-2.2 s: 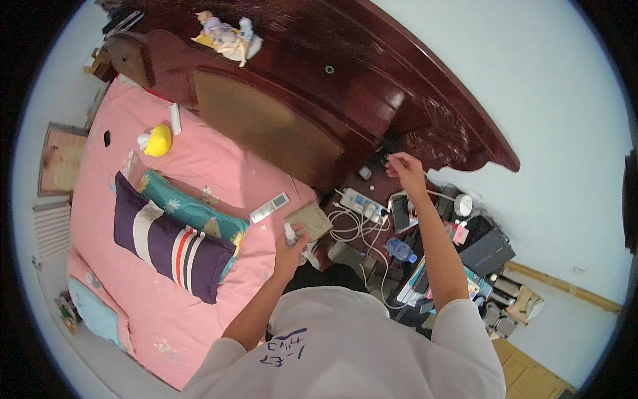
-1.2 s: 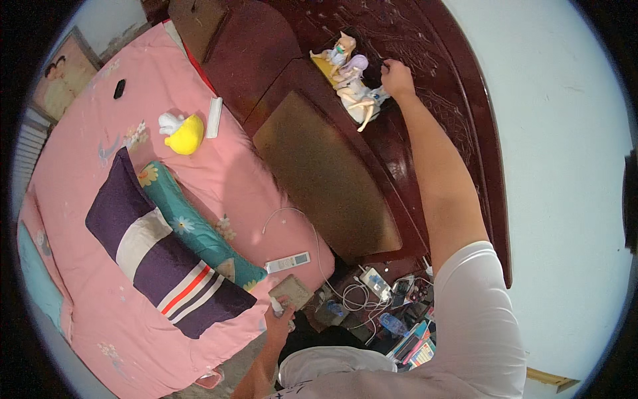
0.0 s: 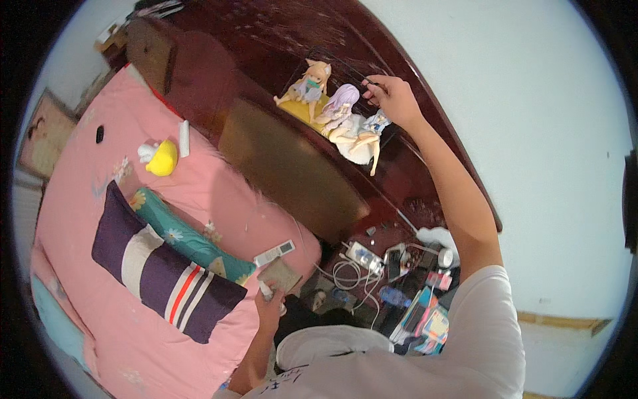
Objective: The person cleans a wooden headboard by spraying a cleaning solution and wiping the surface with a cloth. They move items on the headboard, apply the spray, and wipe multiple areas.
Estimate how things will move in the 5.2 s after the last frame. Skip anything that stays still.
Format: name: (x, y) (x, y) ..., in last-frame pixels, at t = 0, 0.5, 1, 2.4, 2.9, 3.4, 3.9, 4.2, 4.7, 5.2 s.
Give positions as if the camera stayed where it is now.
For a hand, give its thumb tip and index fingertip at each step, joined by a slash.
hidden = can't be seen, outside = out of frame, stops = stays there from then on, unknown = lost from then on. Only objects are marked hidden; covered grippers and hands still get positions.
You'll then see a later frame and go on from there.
black wire basket with anime figurines: (337, 112) (443, 259) (471, 354) (410, 378) (393, 355) (386, 349) (393, 352) stops
small clear spray bottle: (269, 295) (292, 297) (325, 322) (371, 339) (362, 347) (352, 348) (350, 344) (357, 339) (339, 314) (296, 288)
folded beige cloth: (280, 276) (310, 279) (345, 308) (381, 331) (369, 339) (353, 340) (355, 336) (368, 330) (357, 303) (314, 274)
left hand: (280, 290)/(275, 283) (306, 293)/(301, 283) (339, 322)/(335, 310) (376, 341)/(375, 331) (366, 347)/(364, 339) (353, 349)/(350, 342) (354, 345)/(351, 337) (365, 340)/(361, 331) (353, 314)/(349, 305) (311, 285)/(306, 277)
right hand: (370, 86)/(366, 82) (466, 235)/(464, 225) (482, 338)/(486, 331) (405, 386)/(405, 386) (383, 363)/(381, 364) (372, 355)/(371, 356) (379, 360)/(377, 360) (404, 375)/(403, 373) (460, 364)/(460, 362) (416, 220)/(419, 214)

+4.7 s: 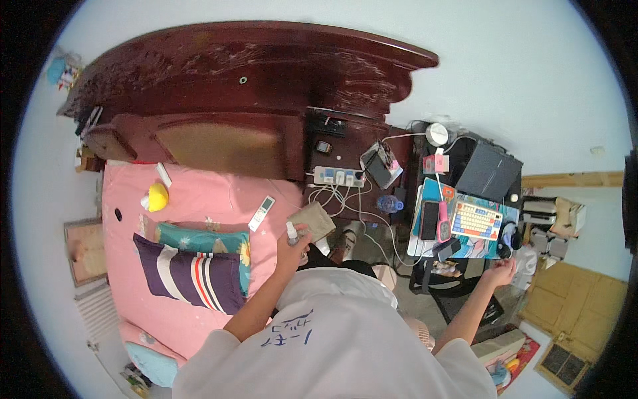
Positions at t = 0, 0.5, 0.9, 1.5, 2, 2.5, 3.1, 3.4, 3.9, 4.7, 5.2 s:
small clear spray bottle: (295, 239) (252, 231) (245, 243) (251, 240) (254, 239) (255, 245) (267, 244) (268, 244) (276, 240) (321, 211) (371, 198)
folded beige cloth: (312, 222) (261, 212) (250, 223) (257, 221) (264, 222) (269, 230) (278, 228) (275, 227) (277, 218) (286, 218) (286, 219)
left hand: (310, 235)/(306, 227) (261, 222)/(259, 218) (252, 232)/(250, 229) (258, 231)/(256, 227) (264, 232)/(262, 228) (266, 241)/(265, 237) (277, 239)/(276, 235) (277, 242)/(273, 235) (285, 245)/(277, 225) (289, 234)/(286, 223) (283, 222)/(279, 217)
right hand: (513, 259)/(512, 257) (303, 112)/(303, 105) (257, 92)/(263, 81) (253, 90)/(260, 77) (334, 204)/(337, 190) (329, 223)/(336, 214) (326, 235)/(329, 237) (299, 233)/(303, 235) (272, 244)/(278, 233) (320, 212)/(318, 204) (369, 190)/(366, 189)

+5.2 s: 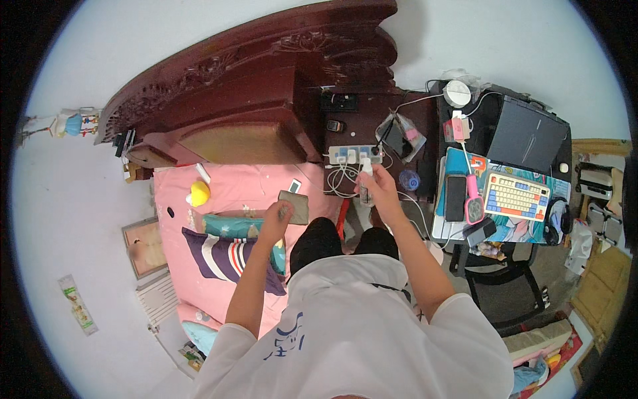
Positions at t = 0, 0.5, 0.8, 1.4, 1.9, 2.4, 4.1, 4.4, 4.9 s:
small clear spray bottle: (366, 184) (370, 180) (367, 173) (334, 128) (337, 124) (339, 125) (343, 118) (344, 122) (368, 115)
folded beige cloth: (294, 207) (281, 172) (275, 161) (288, 157) (293, 161) (288, 161) stops
left hand: (291, 211)/(287, 206) (275, 179)/(274, 166) (267, 166)/(272, 154) (278, 160)/(287, 152) stops
right hand: (362, 175)/(361, 174) (370, 166)/(362, 173) (356, 165)/(359, 169) (337, 133)/(335, 127) (337, 122)/(334, 116) (339, 127)/(328, 116) (336, 112)/(337, 115) (337, 115)/(338, 119) (394, 105)/(372, 108)

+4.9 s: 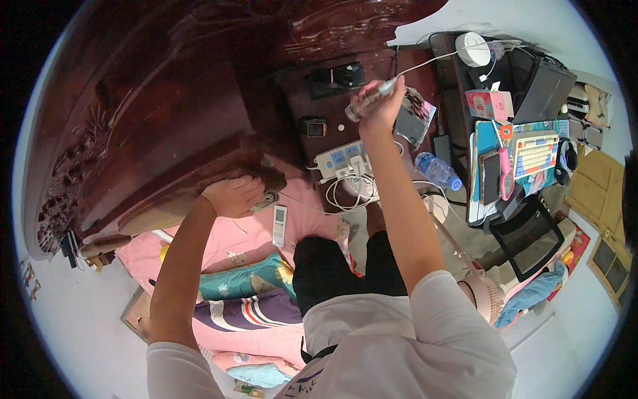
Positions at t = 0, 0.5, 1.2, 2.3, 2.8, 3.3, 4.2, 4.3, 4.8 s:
small clear spray bottle: (368, 101) (338, 89) (341, 81) (380, 92) (382, 116) (371, 122) (403, 131) stops
right hand: (404, 79)/(372, 89) (337, 68)/(334, 91) (336, 63)/(335, 83) (408, 63)/(368, 85) (401, 94)/(366, 113) (384, 94)/(357, 120) (423, 104)/(386, 128) stops

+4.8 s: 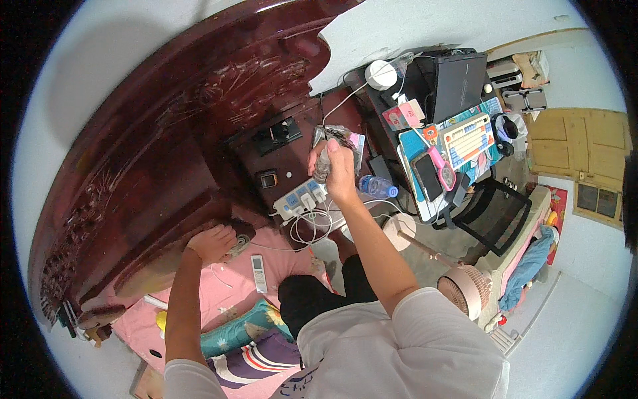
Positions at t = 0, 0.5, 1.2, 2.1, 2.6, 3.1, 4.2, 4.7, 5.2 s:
small clear spray bottle: (323, 164) (317, 152) (309, 115) (339, 109) (220, 170) (251, 133) (306, 217) (253, 265) (214, 262)
folded beige cloth: (237, 244) (239, 245) (239, 244) (238, 245) (242, 242) (245, 240) (273, 248) (293, 288) (265, 256)
left hand: (229, 255)/(231, 239) (229, 256)/(233, 237) (231, 255)/(236, 236) (232, 255)/(238, 234) (236, 253)/(241, 232) (237, 251)/(243, 230) (267, 256)/(261, 243) (284, 293)/(276, 277) (264, 277)/(258, 270)
right hand: (330, 140)/(312, 165) (329, 126)/(305, 153) (325, 79)/(299, 114) (381, 82)/(335, 94) (197, 165)/(219, 176) (249, 115)/(248, 136) (293, 217)/(297, 210) (245, 286)/(243, 266) (284, 267)/(275, 252)

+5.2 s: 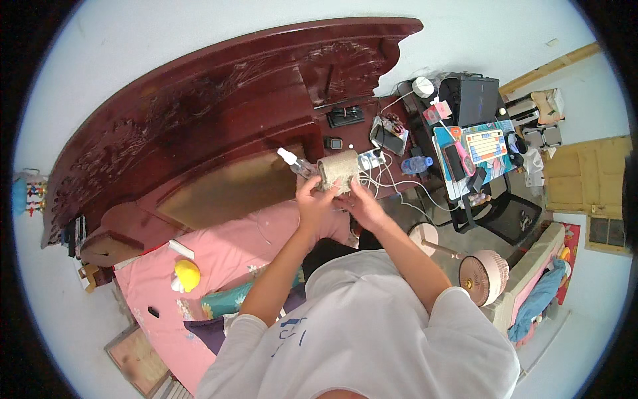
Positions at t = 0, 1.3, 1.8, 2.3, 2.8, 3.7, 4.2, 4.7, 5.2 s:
small clear spray bottle: (298, 165) (306, 171) (301, 191) (307, 197) (308, 196) (308, 194) stops
folded beige cloth: (339, 171) (355, 111) (365, 104) (331, 116) (359, 108) (327, 115) (361, 106) (352, 108) (352, 105)
left hand: (337, 183)/(332, 179) (313, 176)/(311, 165) (297, 194)/(298, 181) (297, 196)/(301, 183) (297, 197)/(301, 182) (297, 194)/(300, 181) (297, 194)/(300, 182) (297, 196)/(302, 181) (299, 190)/(301, 178)
right hand: (352, 180)/(341, 179) (357, 112)/(358, 110) (365, 104)/(367, 107) (335, 114)/(337, 116) (360, 105)/(361, 108) (328, 114)/(330, 113) (362, 104)/(362, 103) (352, 107)/(352, 105) (354, 103)/(354, 101)

